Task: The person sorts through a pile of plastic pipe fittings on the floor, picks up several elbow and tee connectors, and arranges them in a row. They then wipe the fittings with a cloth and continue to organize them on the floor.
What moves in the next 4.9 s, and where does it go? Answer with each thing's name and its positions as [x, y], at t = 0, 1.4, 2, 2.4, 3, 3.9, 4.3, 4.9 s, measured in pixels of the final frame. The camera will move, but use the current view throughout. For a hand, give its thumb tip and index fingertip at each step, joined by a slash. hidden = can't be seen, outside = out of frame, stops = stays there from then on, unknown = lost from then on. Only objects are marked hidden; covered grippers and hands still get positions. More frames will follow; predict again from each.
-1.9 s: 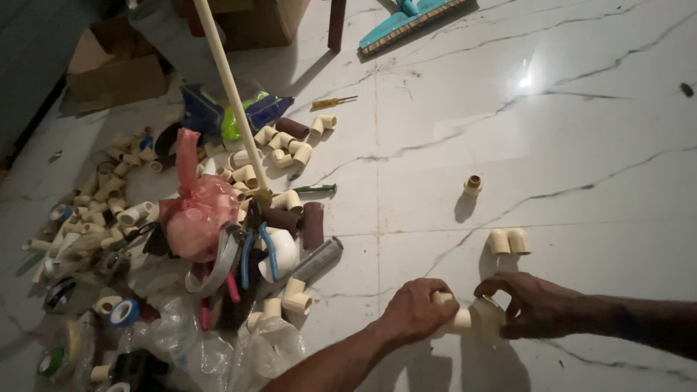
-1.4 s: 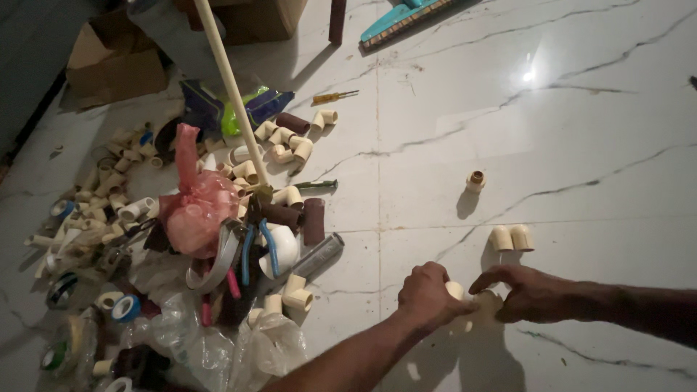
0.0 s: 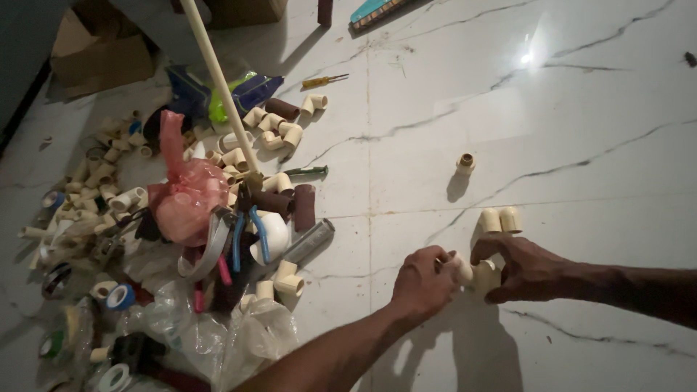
cream plastic elbow fitting: [458, 269] [462, 288] [460, 295] [452, 290] [453, 290] [456, 290] [455, 289] [463, 283]
cream plastic elbow fitting: [486, 278] [480, 274] [464, 274] [465, 280] [471, 291] [478, 289] [478, 289] [488, 285]
left hand: [451, 265]/[451, 271] [465, 311]/[446, 292] [458, 312]/[442, 252] [465, 319]/[443, 254] [465, 317]/[451, 274] [457, 316]/[456, 276] [453, 314]/[457, 269] [308, 254]/[318, 233]
right hand: [487, 300]/[477, 263] [478, 285]/[484, 261] [476, 317]/[455, 254] [485, 298]/[450, 254] [484, 323]/[462, 268] [482, 315]/[469, 267] [478, 315]/[475, 279] [494, 277]/[468, 234]

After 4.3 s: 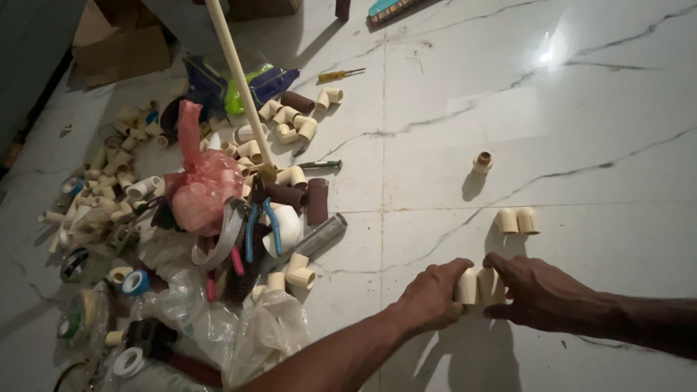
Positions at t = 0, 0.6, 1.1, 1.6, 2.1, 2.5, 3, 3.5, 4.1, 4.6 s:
cream plastic elbow fitting: [292, 175] [292, 175] [295, 169] [298, 165] [300, 161] [301, 162] [302, 162] [303, 163] [312, 181] [299, 182]
cream plastic elbow fitting: [306, 127] [306, 127] [306, 127] [306, 127] [306, 127] [311, 122] hidden hidden [333, 159] [358, 164]
left hand: [464, 310]/[469, 266] [321, 245]/[331, 225] [292, 196]/[289, 189] [315, 188]/[307, 160] [301, 165]/[294, 147] [308, 142]/[306, 115] [315, 152]/[318, 131] [308, 162]/[312, 153] [318, 171]/[335, 150] [303, 175]/[314, 135]
right hand: [489, 312]/[487, 276] [507, 275]/[481, 231] [380, 211]/[361, 185] [350, 218]/[339, 197] [366, 185]/[353, 156] [367, 197]/[350, 149] [368, 199]/[350, 148] [367, 193]/[353, 151] [340, 177]/[334, 145] [338, 189]/[347, 176]

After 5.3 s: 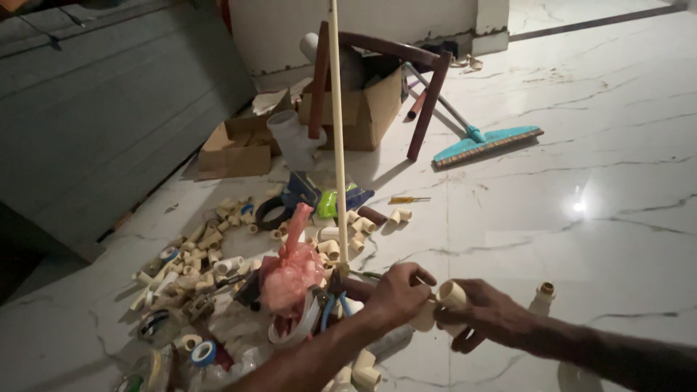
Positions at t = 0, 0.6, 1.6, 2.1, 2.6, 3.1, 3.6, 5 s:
cream plastic elbow fitting: [423, 315] [446, 300] [444, 338] [454, 347] [461, 357] [510, 373] [528, 364] outside
cream plastic elbow fitting: [453, 301] [467, 300] [481, 327] [486, 342] [512, 358] [593, 376] [598, 383] outside
left hand: [428, 291]/[432, 286] [448, 295]/[442, 280] [468, 353]/[443, 329] [465, 354]/[461, 331] [472, 372]/[459, 347] outside/[505, 369] [545, 375]/[529, 364] outside/[537, 389]
right hand: [436, 313]/[436, 310] [438, 311]/[440, 306] [465, 340]/[471, 341] [477, 354]/[479, 346] [517, 374]/[500, 350] outside/[568, 373] outside/[576, 380] outside

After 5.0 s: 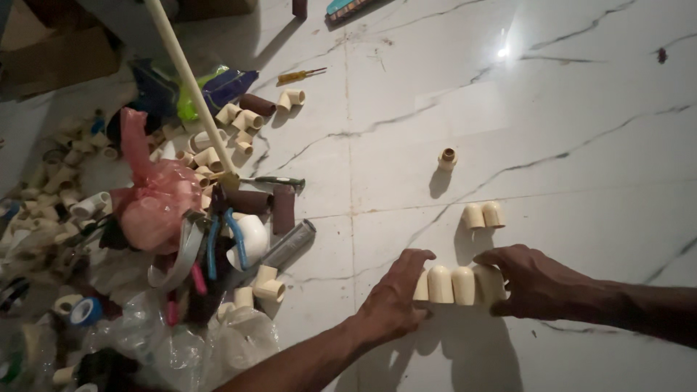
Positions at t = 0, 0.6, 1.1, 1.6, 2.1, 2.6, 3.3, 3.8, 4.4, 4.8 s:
cream plastic elbow fitting: [490, 283] [490, 285] [484, 288] [486, 291] [486, 289] [489, 294] [495, 303] stops
cream plastic elbow fitting: [268, 284] [268, 284] [268, 284] [268, 284] [268, 284] [268, 284] [325, 256] [375, 231] [387, 266] [397, 296]
left hand: [427, 316]/[433, 261] [438, 310]/[433, 272] [439, 308]/[433, 271] [443, 314]/[435, 272] [445, 315]/[437, 273] [358, 300]/[370, 245] [292, 283]/[294, 278] [369, 227]/[368, 220] [405, 284]/[391, 248] [399, 308]/[399, 276]
right hand: [487, 310]/[477, 262] [489, 309]/[478, 261] [477, 307]/[461, 260] [476, 310]/[470, 271] [481, 309]/[462, 261] [475, 318]/[444, 246] [453, 295]/[432, 243] [390, 250]/[408, 227] [404, 262]/[403, 248] [432, 277]/[421, 249]

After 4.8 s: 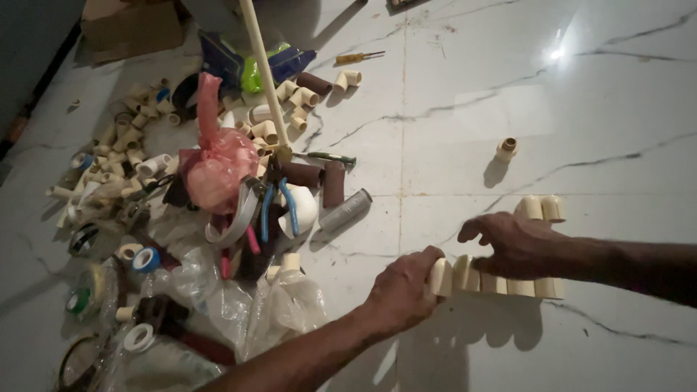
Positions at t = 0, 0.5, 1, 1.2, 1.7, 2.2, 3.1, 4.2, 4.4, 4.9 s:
cream plastic elbow fitting: [286, 265] [286, 265] [286, 265] [286, 265] [286, 265] [286, 265] hidden [424, 267] [426, 273] [429, 278]
clear plastic bag: [288, 308] [288, 308] [288, 308] [288, 308] [288, 308] [251, 323] [264, 309] stops
left hand: [439, 290]/[440, 259] [441, 286]/[437, 264] [439, 287]/[442, 261] [444, 295]/[442, 254] [382, 292]/[375, 265] [281, 374]/[273, 359] [291, 287]/[299, 271] [426, 267]/[419, 252] [427, 271]/[420, 256] [441, 305]/[427, 251]
right hand: [473, 264]/[462, 237] [470, 295]/[461, 260] [472, 297]/[455, 255] [474, 298]/[446, 246] [465, 260]/[460, 214] [469, 257]/[457, 219] [450, 254]/[442, 225] [473, 279]/[445, 241] [477, 295]/[448, 252] [473, 297]/[447, 252]

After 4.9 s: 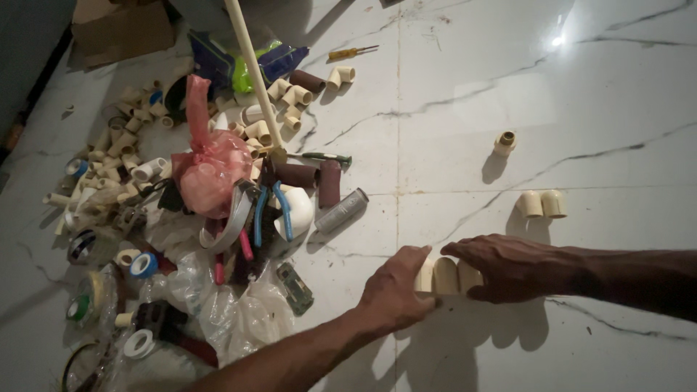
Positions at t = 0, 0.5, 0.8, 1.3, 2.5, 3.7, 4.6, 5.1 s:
left hand: [438, 302]/[424, 247] [427, 295]/[424, 246] [428, 296]/[423, 248] [380, 285]/[392, 228] [280, 152]/[274, 143] [265, 147]/[257, 144] [286, 134]/[279, 130] [287, 139]/[274, 129]
right hand: [470, 294]/[444, 248] [471, 293]/[444, 245] [471, 291]/[444, 247] [457, 269]/[444, 237] [382, 188]/[370, 164] [380, 164]/[373, 145] [375, 162]/[370, 141] [412, 162]/[412, 147]

